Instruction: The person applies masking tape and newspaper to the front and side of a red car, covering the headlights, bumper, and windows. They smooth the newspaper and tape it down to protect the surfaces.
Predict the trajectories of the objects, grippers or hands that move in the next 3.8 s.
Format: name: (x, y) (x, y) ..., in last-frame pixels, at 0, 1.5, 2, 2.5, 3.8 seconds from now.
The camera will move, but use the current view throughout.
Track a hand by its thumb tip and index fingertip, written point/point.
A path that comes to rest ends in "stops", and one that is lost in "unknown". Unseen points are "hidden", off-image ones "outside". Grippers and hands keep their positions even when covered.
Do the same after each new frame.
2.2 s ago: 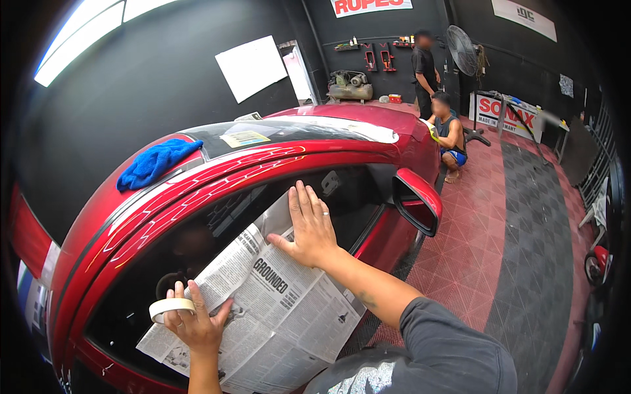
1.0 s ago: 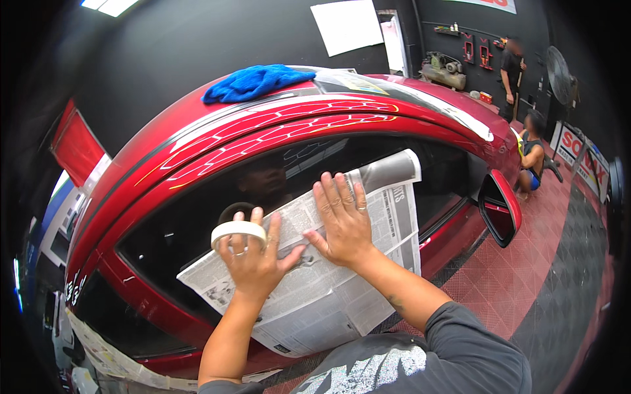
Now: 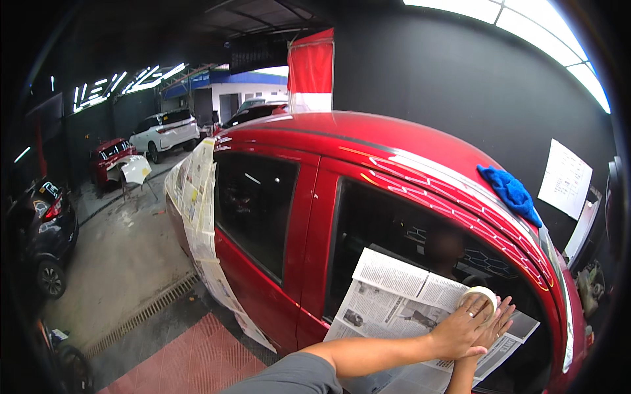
newspaper sheet: (419, 330) (425, 337) outside hidden hidden
roll of masking tape: (479, 302) (350, 245) (355, 392) hidden hidden
left hand: (484, 352)/(497, 310) (380, 273)/(378, 233) (372, 383)/(382, 392) outside outside
right hand: (477, 309)/(497, 295) (520, 323)/(523, 324) outside unknown

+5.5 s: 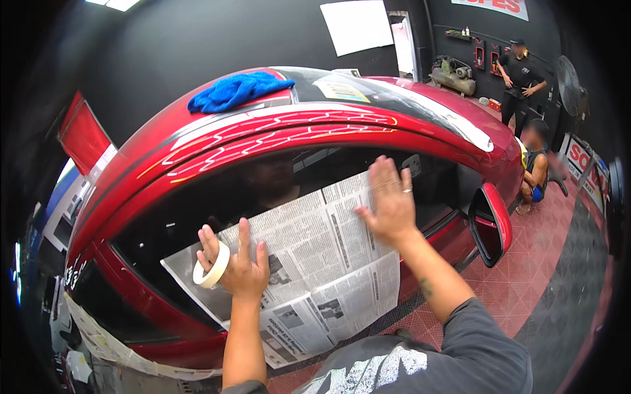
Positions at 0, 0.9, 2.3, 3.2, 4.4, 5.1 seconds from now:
newspaper sheet: (306, 271) (284, 286) (333, 262) (336, 258) (327, 265) (319, 272)
roll of masking tape: (211, 266) (165, 279) (268, 218) (271, 218) (267, 217) (267, 223)
left hand: (260, 242)/(243, 219) (200, 258)/(174, 242) (272, 251)/(257, 237) (271, 245)/(255, 233) (254, 238)/(250, 239) (250, 249)/(247, 242)
right hand: (349, 212)/(366, 167) (285, 244)/(273, 220) (276, 250)/(271, 239) (275, 248)/(270, 238) (273, 249)/(270, 235) (273, 255)/(268, 241)

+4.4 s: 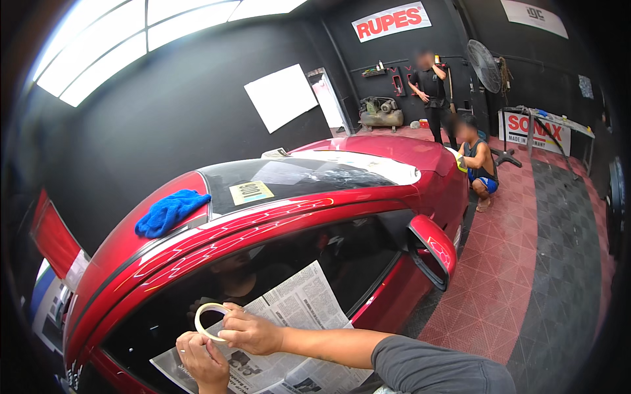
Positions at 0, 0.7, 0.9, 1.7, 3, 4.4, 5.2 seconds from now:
newspaper sheet: (276, 350) (271, 356) (262, 366) (242, 378) (249, 373) (257, 371) (276, 353)
roll of masking tape: (214, 322) (216, 326) (215, 328) (238, 325) (233, 319) hidden hidden
left hand: (208, 340)/(205, 342) (210, 349)/(205, 344) (211, 350)/(210, 350) (154, 353)/(156, 356) (184, 351)/(150, 355) (243, 333)/(200, 322) (258, 327)/(213, 315)
right hand: (228, 345)/(221, 336) (231, 350)/(221, 340) (232, 349)/(223, 341) (242, 330)/(246, 316) (233, 315)/(236, 309) (268, 306)/(247, 307) (351, 246)/(335, 244)

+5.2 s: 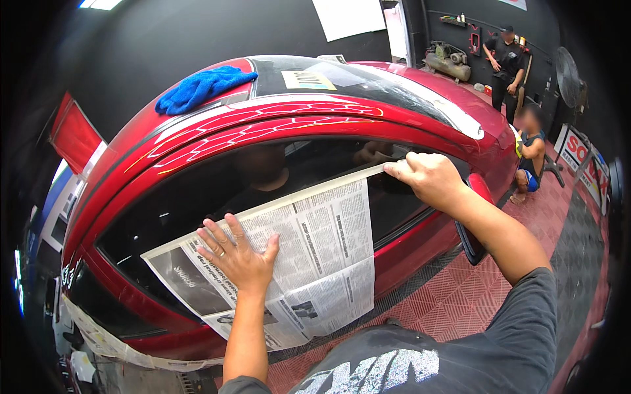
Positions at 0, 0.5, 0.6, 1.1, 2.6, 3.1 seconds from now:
newspaper sheet: (286, 271) (288, 268) (289, 268) (285, 275) (236, 294) (263, 320)
left hand: (274, 236)/(227, 214) (336, 218)/(324, 184) (354, 210)/(348, 176) (375, 208)/(361, 169) (151, 249)/(150, 251) (139, 333)/(141, 327)
right hand: (407, 175)/(390, 166) (403, 174)/(388, 165) (402, 173)/(386, 164) (417, 218)/(410, 205) (429, 368)/(433, 366) (438, 381)/(440, 379)

